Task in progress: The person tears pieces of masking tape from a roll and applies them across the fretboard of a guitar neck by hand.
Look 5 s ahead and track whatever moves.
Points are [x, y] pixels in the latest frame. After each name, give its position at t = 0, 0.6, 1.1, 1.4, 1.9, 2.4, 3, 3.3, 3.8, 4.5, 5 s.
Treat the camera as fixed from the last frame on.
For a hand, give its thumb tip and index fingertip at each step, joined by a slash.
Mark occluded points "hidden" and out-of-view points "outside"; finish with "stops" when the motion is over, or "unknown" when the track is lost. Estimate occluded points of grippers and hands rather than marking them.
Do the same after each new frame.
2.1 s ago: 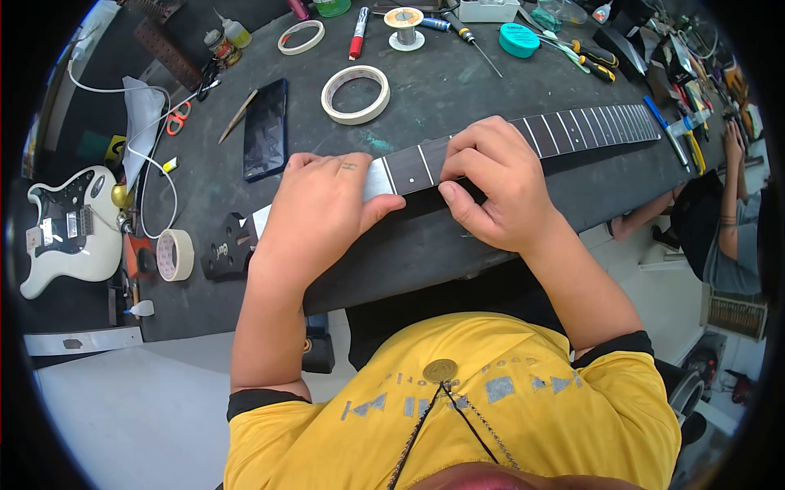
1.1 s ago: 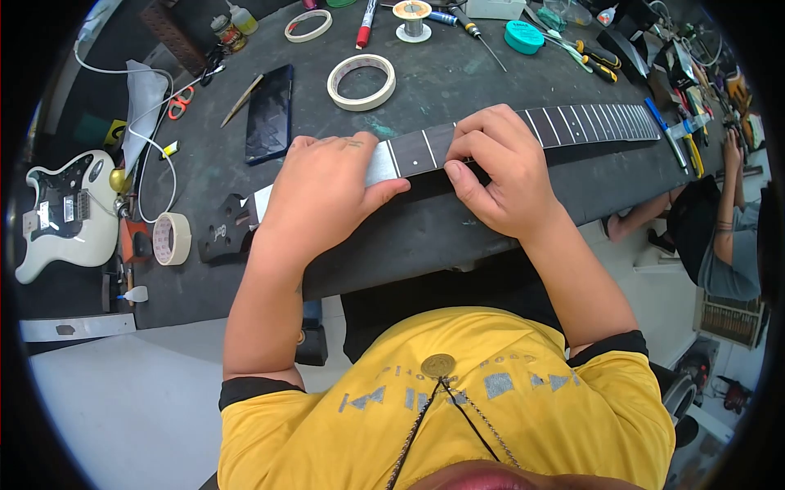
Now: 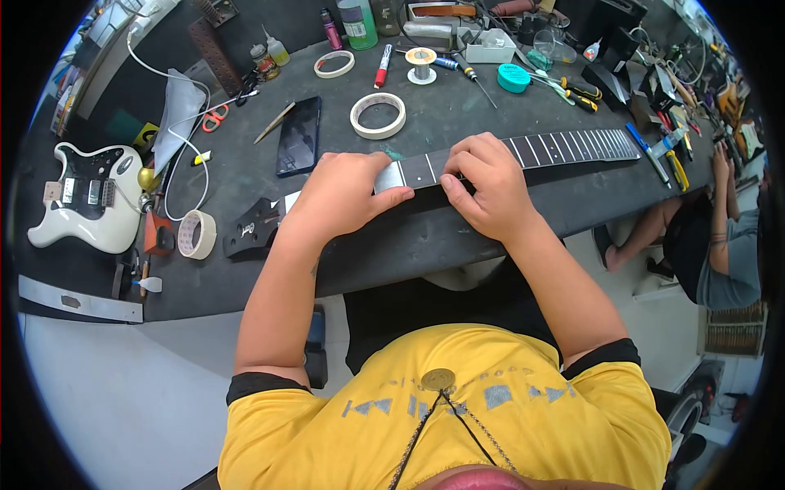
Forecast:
wide masking tape roll: [196, 234] [196, 234] [193, 234] [256, 239] [304, 243] [304, 244] [290, 230] [292, 242] [193, 216] [195, 244] [195, 244]
torn piece of masking tape: hidden hidden hidden hidden hidden [338, 255] [351, 288] [360, 307] [377, 345] [429, 189] [417, 167]
left hand: [404, 199]/[382, 173] [193, 235]/[178, 211] [203, 252]/[195, 239] [261, 282]/[257, 260] [318, 290]/[314, 272] [306, 271]/[308, 257] [315, 268]/[313, 244] [316, 273]/[315, 265] [180, 230]/[183, 220] [405, 172]/[404, 174] [400, 152]/[399, 159]
right hand: [444, 179]/[454, 177] [445, 184]/[450, 179] [411, 233]/[414, 226] [314, 268]/[305, 230] [339, 247]/[352, 231] [368, 269]/[373, 263] [324, 267]/[323, 241] [330, 269]/[323, 259] [409, 350]/[385, 314] [482, 162]/[437, 166] [433, 190]/[425, 179]

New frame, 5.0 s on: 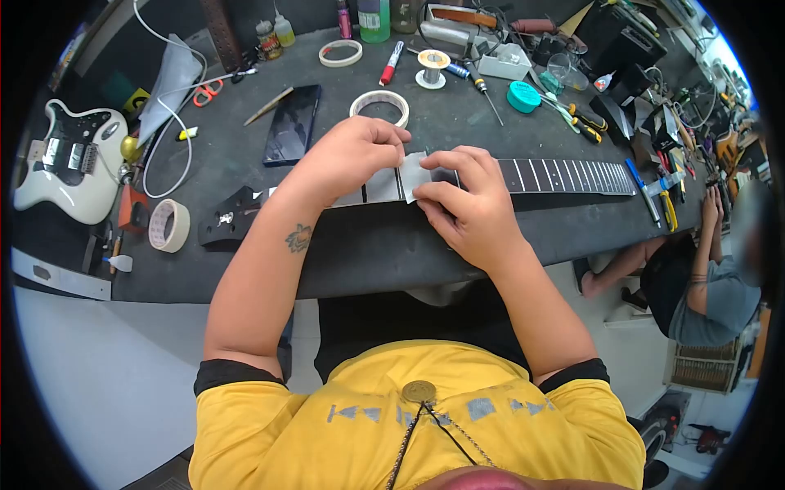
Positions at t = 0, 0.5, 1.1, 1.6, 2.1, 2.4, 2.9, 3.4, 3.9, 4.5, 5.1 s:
left hand: [400, 158]/[397, 165] [393, 159]/[393, 165] [391, 160]/[391, 166] [390, 160]/[391, 165] [389, 162]/[387, 162] [397, 195]/[411, 175] [417, 233]/[416, 187] [420, 246]/[419, 192] [427, 213]/[417, 163] [404, 215]/[418, 165] [395, 248]/[427, 197]
right hand: [429, 204]/[424, 192] [429, 212]/[417, 195] [427, 212]/[418, 195] [425, 209]/[416, 195] [430, 215]/[422, 197] [474, 190]/[470, 180] [469, 189]/[471, 182] [464, 191]/[468, 183] [462, 192]/[462, 183] [456, 195]/[463, 189] [451, 197]/[457, 193]

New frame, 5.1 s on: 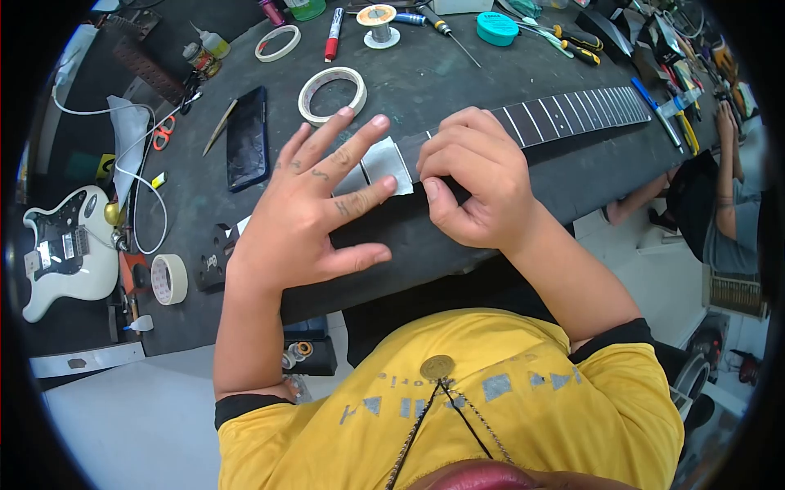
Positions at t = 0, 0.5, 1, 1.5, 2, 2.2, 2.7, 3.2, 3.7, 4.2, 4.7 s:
wide masking tape roll: [169, 279] [169, 279] [169, 279] [169, 279] [169, 279] [169, 279] [169, 279] [168, 272] [174, 158] [173, 152] [176, 150]
dark smartphone: [248, 138] [248, 138] [248, 138] [248, 138] [248, 138] [248, 138] [257, 124] [268, 117] stops
left hand: [381, 253]/[402, 186] [359, 222]/[355, 121] [239, 183]/[228, 178] [227, 172]/[222, 168] [229, 169]/[225, 162] [237, 179]/[225, 165] [218, 185]/[208, 158] [181, 283]/[172, 279] [175, 182]/[165, 170] [188, 180]/[168, 157] [198, 185]/[193, 176]
right hand: [429, 180]/[434, 176] [441, 186]/[445, 182] [441, 197]/[442, 199] [439, 205]/[452, 205] [439, 204]/[453, 202] [436, 208]/[450, 204] [427, 207]/[425, 209] [428, 213]/[428, 215] [436, 204]/[439, 208] stops

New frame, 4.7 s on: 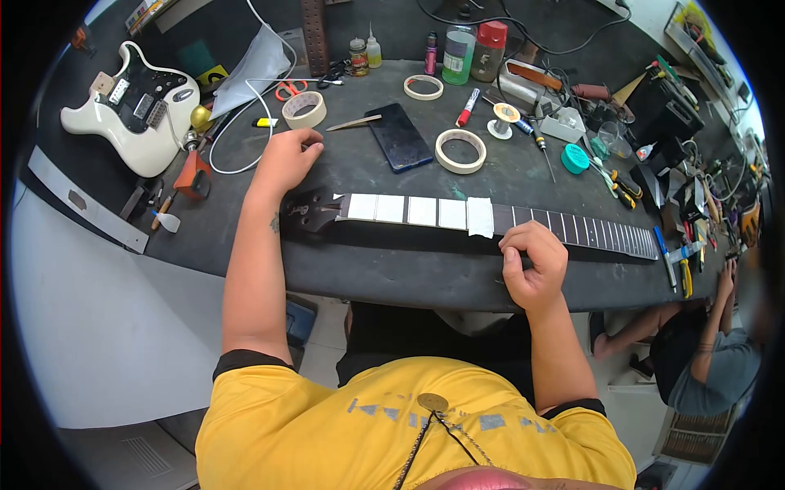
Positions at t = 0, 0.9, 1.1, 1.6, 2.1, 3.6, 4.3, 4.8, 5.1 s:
torn piece of masking tape: [480, 217] [480, 217] [485, 215] [480, 216] [417, 213] stops
guitar neck: [509, 220] [509, 220] [509, 220] [515, 220] [461, 219] [453, 217] stops
silver utility blade: hidden hidden hidden hidden hidden [631, 178] [407, 210] [410, 216] [410, 216]
left hand: [319, 148]/[317, 139] [371, 145]/[378, 129] [466, 271]/[496, 219] [462, 228]/[486, 203] [388, 226]/[419, 202] [387, 245]/[400, 225] [401, 212]/[403, 208] stops
right hand: [508, 250]/[510, 250] [518, 250]/[526, 252] [528, 253]/[534, 255] [529, 250]/[536, 253] [525, 261]/[537, 265] [628, 200]/[620, 207] [468, 229]/[480, 219] [462, 237]/[472, 225] [462, 236]/[471, 227]

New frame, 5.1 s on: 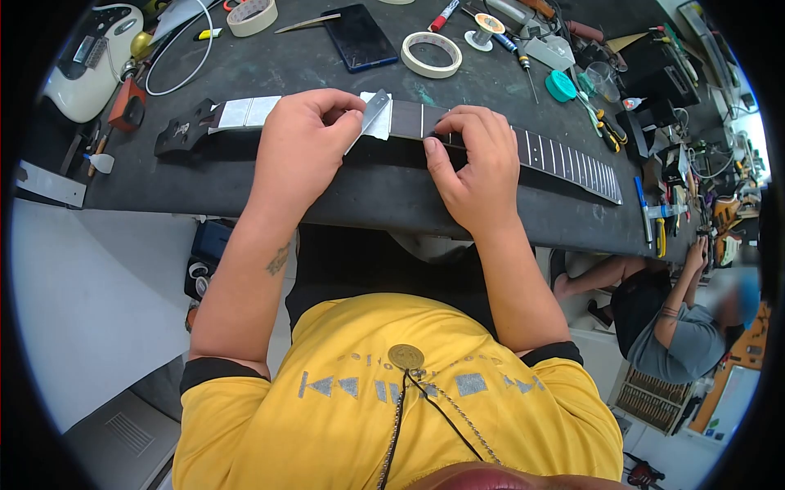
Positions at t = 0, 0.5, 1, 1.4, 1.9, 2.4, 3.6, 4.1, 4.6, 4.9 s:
silver utility blade: [367, 118] [369, 124] [369, 141] [322, 69] [283, 74] stops
left hand: [357, 112]/[363, 109] [350, 127]/[355, 121] [348, 153]/[356, 144] [301, 73]/[307, 65] [363, 116]/[359, 100] [372, 143]/[353, 109] [375, 138]/[348, 104] [376, 136]/[349, 106] [371, 134]/[348, 108] [376, 137]/[348, 107]
right hand: [431, 143]/[443, 132] [430, 143]/[443, 134] [429, 145]/[443, 134] [430, 144]/[443, 133] [428, 143]/[443, 134] [428, 144]/[442, 134] [396, 145]/[393, 127] [392, 117]/[394, 107] [388, 134]/[388, 126] [388, 114]/[394, 106]

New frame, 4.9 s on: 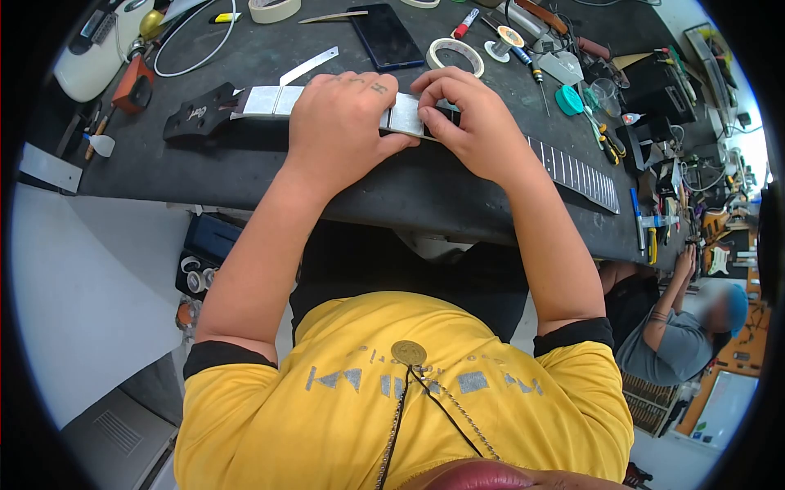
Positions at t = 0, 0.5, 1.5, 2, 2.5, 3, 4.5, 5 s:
silver utility blade: [309, 65] [309, 65] [332, 16] [398, 115] [406, 111] [407, 122] [302, 56] [302, 56]
left hand: [407, 138]/[384, 106] [405, 140]/[385, 106] [314, 49]/[307, 43] [386, 112]/[378, 112] [396, 113]/[384, 111] [393, 131]/[387, 123] [395, 119]/[401, 112] [395, 120]/[400, 113]
right hand: [423, 116]/[428, 109] [426, 100]/[427, 94] [437, 123]/[440, 96] [451, 94]/[454, 79] [451, 94]/[452, 82] [451, 97]/[453, 83] [425, 97]/[430, 94] [430, 82]/[437, 84]

